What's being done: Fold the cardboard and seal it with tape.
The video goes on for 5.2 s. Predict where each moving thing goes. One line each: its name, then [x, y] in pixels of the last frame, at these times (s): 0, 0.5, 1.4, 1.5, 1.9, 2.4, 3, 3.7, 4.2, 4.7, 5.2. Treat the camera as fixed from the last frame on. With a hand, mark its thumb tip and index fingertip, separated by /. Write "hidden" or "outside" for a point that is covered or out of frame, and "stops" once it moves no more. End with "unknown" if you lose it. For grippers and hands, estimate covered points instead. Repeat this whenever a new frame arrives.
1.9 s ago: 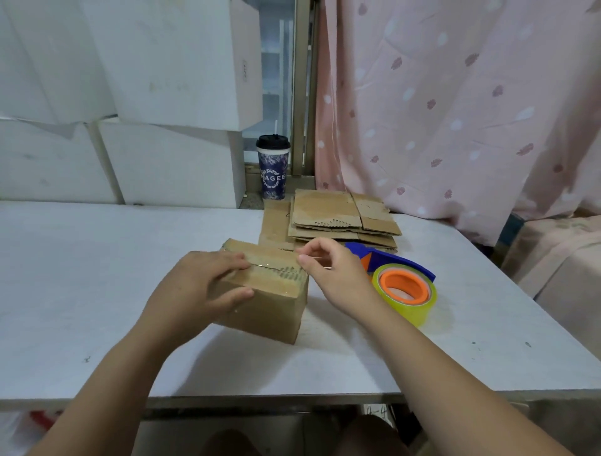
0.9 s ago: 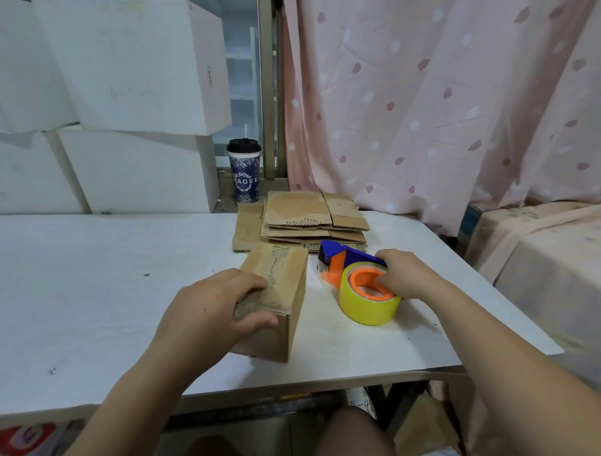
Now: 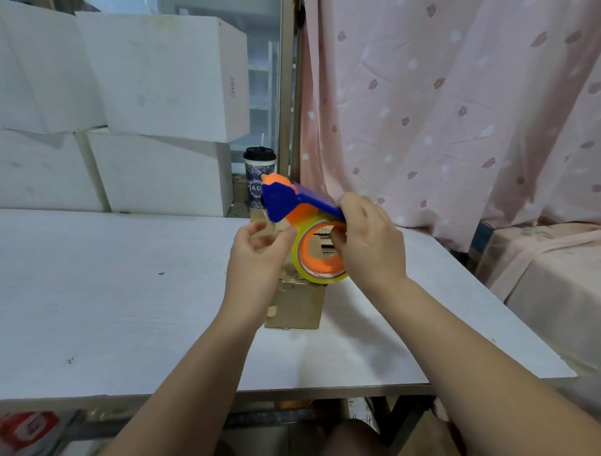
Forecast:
blue and orange tape dispenser with yellow roll: [310, 230] [293, 239] [312, 235] [311, 233] [323, 229] [315, 227] [308, 230] [303, 232] [303, 230] [305, 230] [297, 234]
left hand: [293, 221]/[270, 217] [264, 250]/[259, 236] [270, 250]/[267, 241] [269, 251]/[267, 243] [261, 250]/[262, 247] [246, 261]/[252, 254] [249, 272]/[257, 265] [255, 273]/[229, 266] [272, 300]/[257, 264] [276, 294]/[269, 273] [269, 282]/[267, 272]
right hand: [342, 229]/[342, 211] [319, 239]/[321, 205] [345, 242]/[342, 216] [342, 248]/[341, 220] [328, 256]/[349, 228] [325, 239]/[339, 214] [317, 243]/[326, 216] [315, 251]/[320, 220] [313, 242]/[325, 219] [310, 251]/[324, 222] [325, 247]/[316, 210]

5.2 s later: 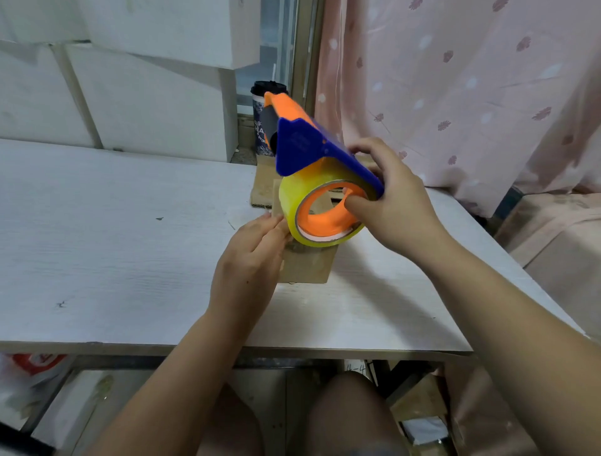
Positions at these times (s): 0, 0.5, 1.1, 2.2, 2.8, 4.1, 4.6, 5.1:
small brown cardboard box: [304, 256] [303, 235] [304, 230] [307, 228] [306, 222] [287, 206] stops
blue and orange tape dispenser with yellow roll: [319, 179] [354, 192] [373, 209] [372, 214] [368, 224] [346, 232] [365, 219] [366, 239]
left hand: [279, 234]/[277, 223] [272, 251]/[275, 228] [272, 250]/[280, 228] [285, 244]/[295, 219] [312, 253]/[310, 219] [311, 249]/[308, 242] [302, 238]/[295, 231] [301, 235]/[294, 230]
right hand: [347, 199]/[341, 151] [393, 201]/[373, 158] [404, 223]/[385, 184] [392, 227]/[382, 195] [384, 247]/[372, 208] [368, 250]/[366, 193] [376, 240]/[391, 187] [388, 254]/[373, 209]

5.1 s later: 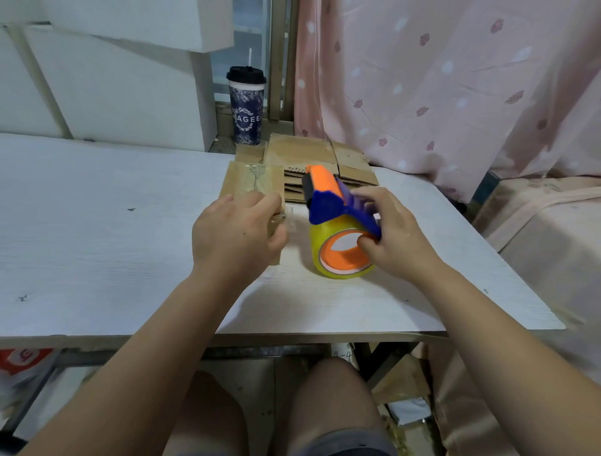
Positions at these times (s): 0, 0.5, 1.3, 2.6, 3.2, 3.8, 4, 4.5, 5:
blue and orange tape dispenser with yellow roll: [340, 225] [355, 228] [357, 217] [359, 277] [353, 261] [372, 244] [376, 244] [382, 263] [378, 279]
left hand: [274, 222]/[266, 217] [274, 220]/[265, 215] [296, 250]/[298, 193] [299, 253]/[274, 258] [289, 235]/[258, 241] [286, 220]/[267, 236] [279, 215]/[275, 227] [283, 224]/[261, 236] [294, 244]/[251, 242]
right hand: [362, 239]/[345, 194] [382, 238]/[353, 187] [360, 188]/[303, 182] [356, 281]/[341, 277] [369, 260]/[359, 263] [384, 252]/[364, 239] [384, 250]/[361, 239] [387, 275]/[362, 272] [372, 278]/[357, 279]

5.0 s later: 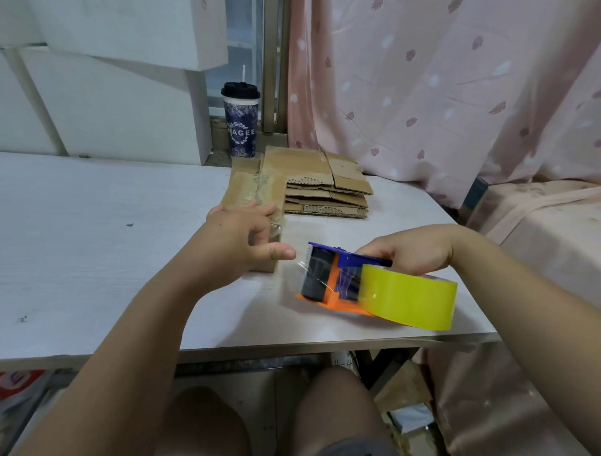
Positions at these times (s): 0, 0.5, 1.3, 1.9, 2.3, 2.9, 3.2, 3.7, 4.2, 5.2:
blue and orange tape dispenser with yellow roll: [377, 287] [335, 302] [389, 291] [400, 282] [395, 269] [409, 260] [391, 249] [377, 242] stops
left hand: [296, 255]/[253, 255] [286, 278]/[285, 272] [310, 273]/[286, 267] [305, 266]/[298, 263] [313, 231]/[309, 237] [297, 224]/[303, 234] [289, 242]/[301, 203] [280, 243]/[284, 192] [280, 240]/[286, 191] [269, 221]/[263, 229]
right hand: [371, 286]/[358, 287] [334, 284]/[312, 285] [369, 297]/[366, 301] [386, 289]/[383, 289] [388, 260]/[378, 261] [409, 255]/[409, 264] [397, 254]/[385, 256] [389, 235]/[380, 237] [374, 212]/[357, 182] [282, 279]/[288, 216]

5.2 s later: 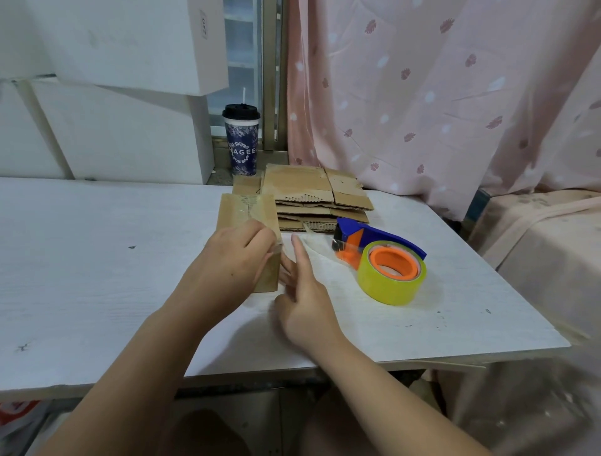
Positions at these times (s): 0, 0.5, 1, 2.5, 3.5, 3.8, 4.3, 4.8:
small brown cardboard box: [250, 228] [251, 228] [245, 244] stops
left hand: [268, 243]/[262, 250] [266, 242]/[260, 245] [191, 247]/[208, 221] [232, 260]/[224, 228] [235, 248]/[239, 229] [229, 251]/[237, 228] [222, 244]/[237, 229] [244, 255]/[240, 232]
right hand: [283, 300]/[287, 236] [284, 279]/[285, 220] [292, 265]/[264, 231] [287, 266]/[261, 227] [268, 251]/[258, 231] [274, 249]/[260, 233] [282, 246]/[264, 230] [263, 250]/[259, 238]

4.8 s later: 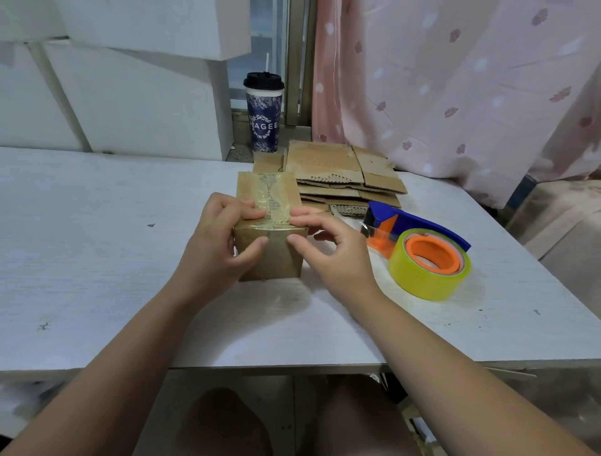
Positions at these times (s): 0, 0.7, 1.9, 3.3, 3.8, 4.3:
small brown cardboard box: [269, 227] [269, 227] [237, 239] [195, 231] [174, 216] [150, 158]
left hand: [269, 240]/[266, 215] [235, 226]/[262, 209] [187, 244]/[186, 212] [109, 174]/[102, 148] [145, 242]/[131, 205] [135, 178]/[112, 168]
right hand: [291, 236]/[287, 221] [299, 231]/[287, 224] [252, 243]/[285, 178] [258, 181]/[267, 168] [204, 242]/[228, 201] [184, 189]/[189, 182]

